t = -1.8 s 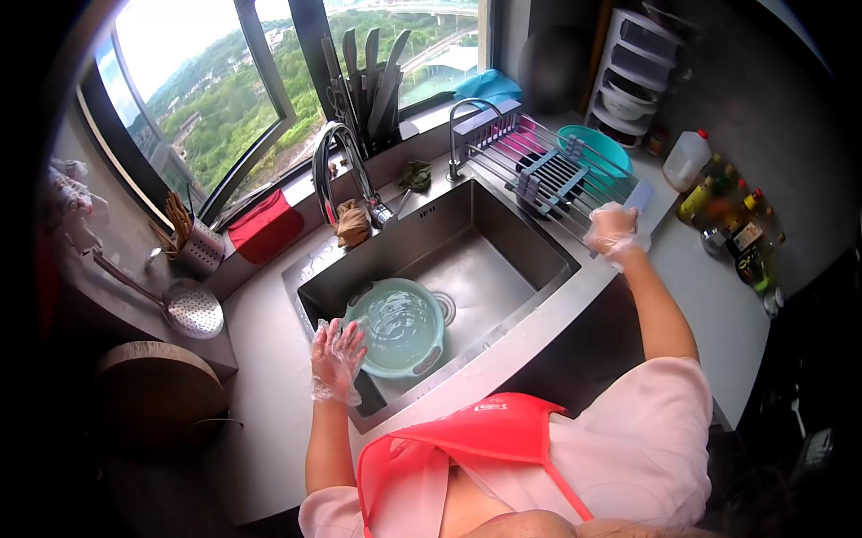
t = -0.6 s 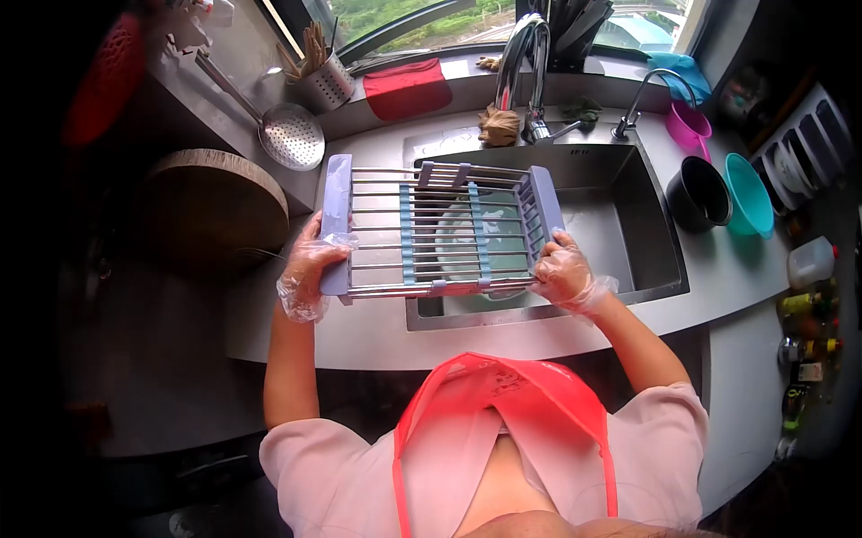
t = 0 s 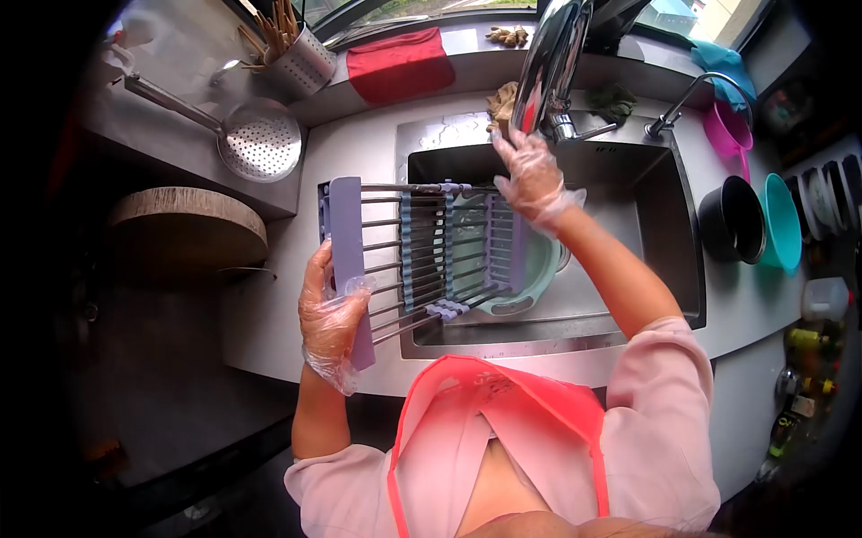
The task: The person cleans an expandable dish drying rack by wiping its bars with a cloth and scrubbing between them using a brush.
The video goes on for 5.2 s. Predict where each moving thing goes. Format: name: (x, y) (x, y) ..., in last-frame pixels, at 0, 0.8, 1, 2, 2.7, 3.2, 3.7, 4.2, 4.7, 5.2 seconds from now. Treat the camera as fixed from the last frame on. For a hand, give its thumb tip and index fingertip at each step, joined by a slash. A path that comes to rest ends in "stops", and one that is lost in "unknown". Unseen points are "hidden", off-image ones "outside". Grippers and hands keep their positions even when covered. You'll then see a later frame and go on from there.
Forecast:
purple and steel dish rack: (423, 256) (430, 241) (426, 243) (424, 237) (434, 259) (442, 260) (442, 260) (444, 253) (454, 256) (463, 253)
tan cloth: (502, 105) (501, 204) (467, 222) (366, 276) (403, 238) (457, 237) (436, 269) (472, 266) (603, 227) (611, 232)
left hand: (366, 290)/(336, 239) (342, 260)/(322, 226) (349, 258)/(325, 223) (351, 270)/(325, 240) (353, 279)/(332, 256) (349, 281)/(333, 257) (342, 280)/(327, 255) (342, 268)/(328, 249) (337, 265)/(317, 240) (501, 332)/(503, 291)
right hand: (505, 175)/(498, 145) (509, 200)/(509, 197) (479, 236)/(472, 199) (381, 299)/(364, 285) (418, 246)/(412, 241) (475, 242)/(467, 235) (457, 289)/(450, 285) (500, 279)/(479, 277) (637, 229)/(623, 202) (634, 233)/(615, 217)

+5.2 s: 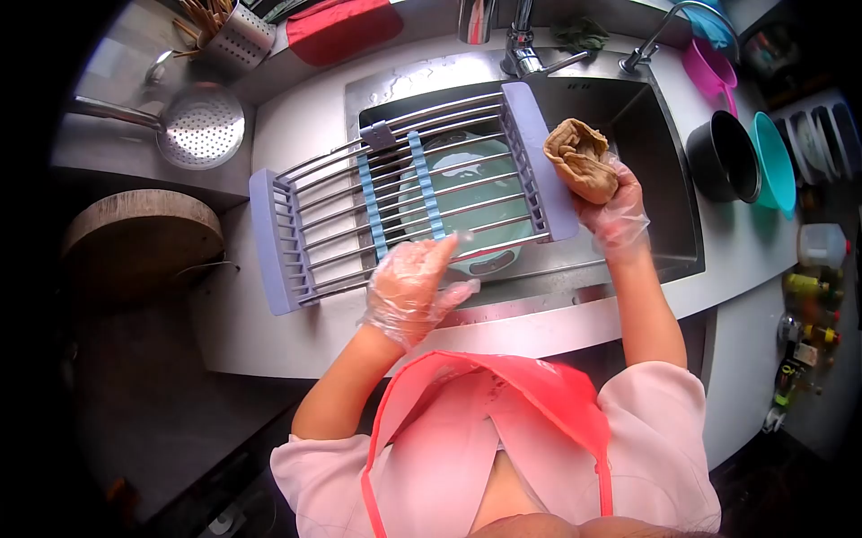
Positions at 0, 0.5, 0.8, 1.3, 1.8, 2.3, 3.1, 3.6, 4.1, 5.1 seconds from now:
purple and steel dish rack: (404, 196) (384, 235) (348, 226) (325, 209) (344, 222) (332, 218) (338, 219) (342, 216) (341, 205) (320, 218)
tan cloth: (580, 160) (584, 166) (553, 196) (490, 201) (500, 203) (503, 188) (492, 60) (452, 47) stops
left hand: (460, 283)/(454, 234) (373, 238)/(374, 230) (346, 151)/(345, 151) (299, 143)/(299, 114) (312, 145)/(316, 141) (243, 282)/(212, 262) (254, 308)/(255, 291) (251, 317)/(262, 295) (268, 304)/(264, 291) (274, 301)/(260, 294)
right hand: (608, 160)/(584, 144) (630, 177)/(605, 155) (607, 196)/(581, 177) (540, 187)/(511, 172) (526, 186)/(506, 171) (517, 162)/(487, 146) (495, 56)/(488, 46) (439, 85)/(454, 60) (250, 151)/(207, 120) unknown

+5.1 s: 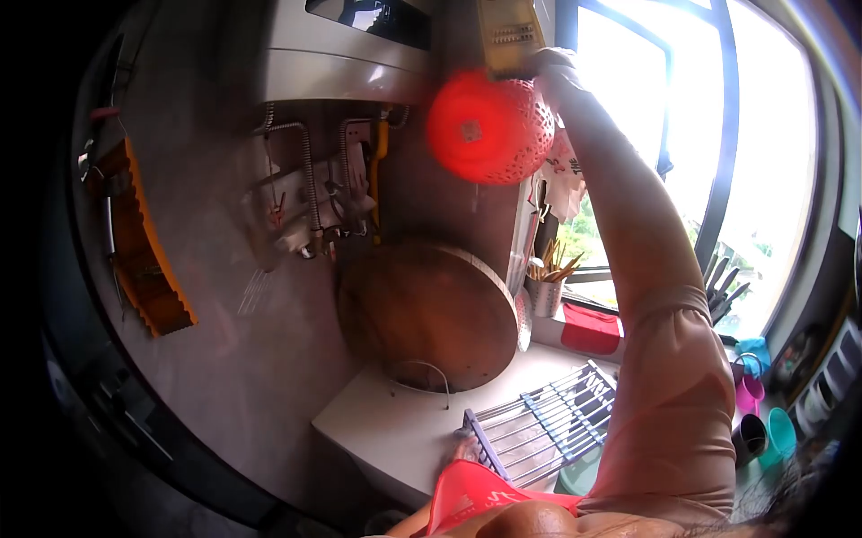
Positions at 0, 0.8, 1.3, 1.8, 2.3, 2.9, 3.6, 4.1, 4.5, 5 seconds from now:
purple and steel dish rack: (545, 425) (551, 424) (552, 427) (552, 428) (566, 418) (592, 416) (592, 410) (594, 414) (597, 413) (613, 413)
thin black brush: hidden hidden (490, 51) (618, 198) (563, 423) (631, 471) (642, 422) (634, 441) (616, 457) (637, 457)
left hand: (474, 448)/(471, 436) (477, 448)/(474, 436) (478, 450)/(474, 437) (475, 453)/(471, 441) (524, 439)/(518, 424) (635, 465)/(645, 449) (521, 442)/(511, 426) (560, 444)/(548, 436) (582, 430)/(568, 420) (599, 431)/(590, 416)
right hand: (536, 72)/(527, 66) (570, 74)/(565, 56) (547, 78)/(537, 64) (618, 231)/(614, 219) (592, 446)/(583, 443) (637, 451)/(629, 454) (641, 415)/(637, 414) (634, 429)/(629, 441) (622, 464)/(621, 454) (648, 461)/(642, 464)

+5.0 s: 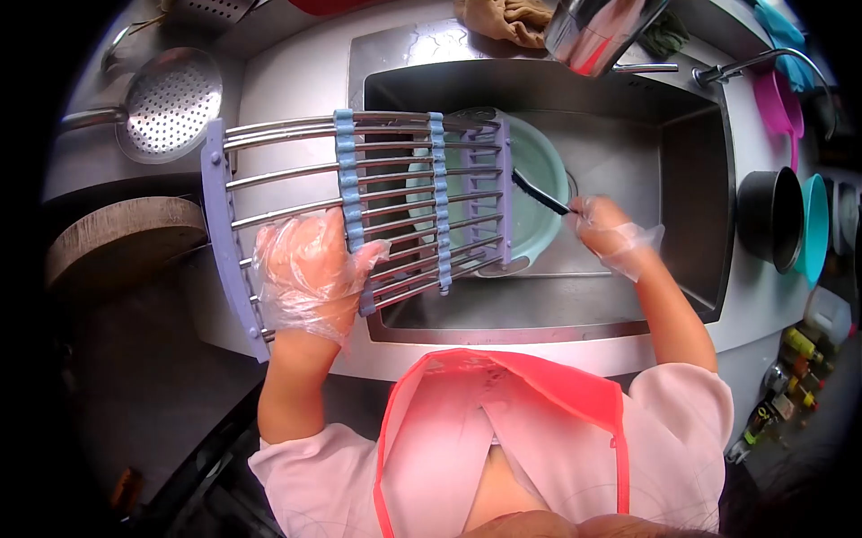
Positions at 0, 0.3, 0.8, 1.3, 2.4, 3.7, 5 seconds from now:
purple and steel dish rack: (380, 215) (423, 181) (415, 176) (422, 187) (423, 180) (424, 178) (422, 190)
thin black brush: (555, 204) (538, 219) (541, 213) (545, 208) (548, 206) (535, 164) (534, 197)
left hand: (380, 248)/(340, 224) (407, 217)/(382, 190) (411, 219)/(382, 199) (416, 221)/(387, 208) (382, 245)/(399, 209) (415, 214)/(382, 200) (406, 220)/(373, 211)
right hand: (578, 222)/(568, 218) (570, 231)/(554, 219) (569, 230)/(560, 214) (543, 216)/(540, 208) (568, 211)/(563, 209) (550, 175)/(548, 172) (531, 194)/(528, 209)

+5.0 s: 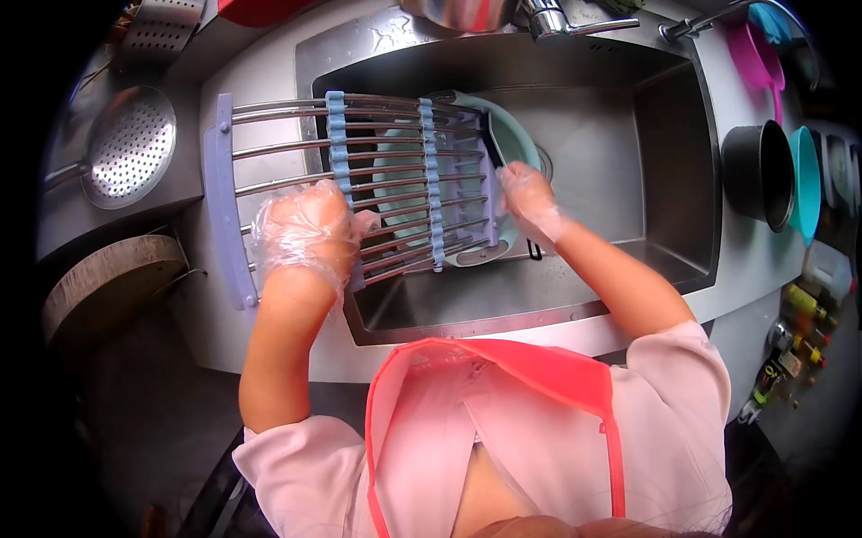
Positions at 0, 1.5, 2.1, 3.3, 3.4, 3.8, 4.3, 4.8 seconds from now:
purple and steel dish rack: (370, 191) (371, 188) (370, 188) (373, 187) (370, 188) (370, 203) (367, 207) (365, 209)
thin black brush: (504, 178) (504, 165) (510, 191) (513, 215) (517, 219) (505, 226) (492, 261) (479, 231)
left hand: (364, 223)/(330, 219) (367, 219)/(329, 215) (364, 219)/(327, 214) (365, 218)/(324, 210) (365, 217)/(324, 210) (363, 234)/(322, 237) (363, 239)/(323, 243) (362, 246)/(320, 252)
right hand: (499, 175)/(499, 191) (507, 175)/(511, 182) (504, 179)/(506, 190) (493, 199)/(497, 207) (495, 191)/(493, 204) (497, 219)/(495, 228) (479, 243)/(483, 263) (467, 231)/(471, 241)

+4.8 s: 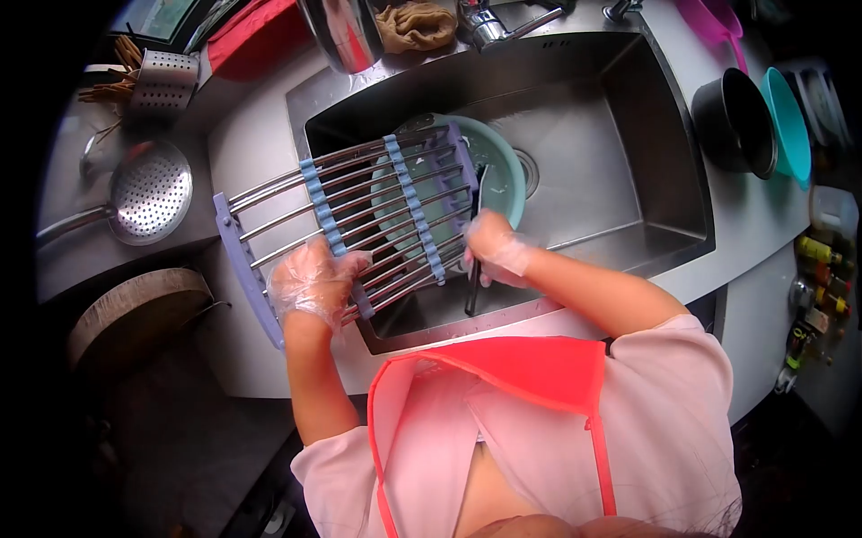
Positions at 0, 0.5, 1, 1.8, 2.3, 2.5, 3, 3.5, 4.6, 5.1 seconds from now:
purple and steel dish rack: (361, 226) (322, 235) (338, 232) stops
thin black brush: (475, 239) (480, 192) (489, 207) (457, 227) (530, 179) (506, 187) (495, 191) (490, 187) (490, 202) (514, 211)
left hand: (362, 257)/(327, 267) (313, 292)/(286, 299) (334, 285)/(314, 300) (340, 284)/(312, 296) (332, 287)/(311, 297) (334, 287)/(310, 295) (329, 287)/(303, 294) (333, 287)/(306, 293) (334, 284)/(307, 292) (327, 285)/(301, 285)
right hand: (464, 240)/(470, 249) (485, 211)/(485, 209) (504, 223)/(509, 221) (481, 250)/(480, 243) (543, 191)/(551, 193) (518, 195)/(531, 200) (505, 202)/(518, 207) (503, 197)/(518, 203) (515, 211)/(513, 209) (538, 222)/(532, 219)

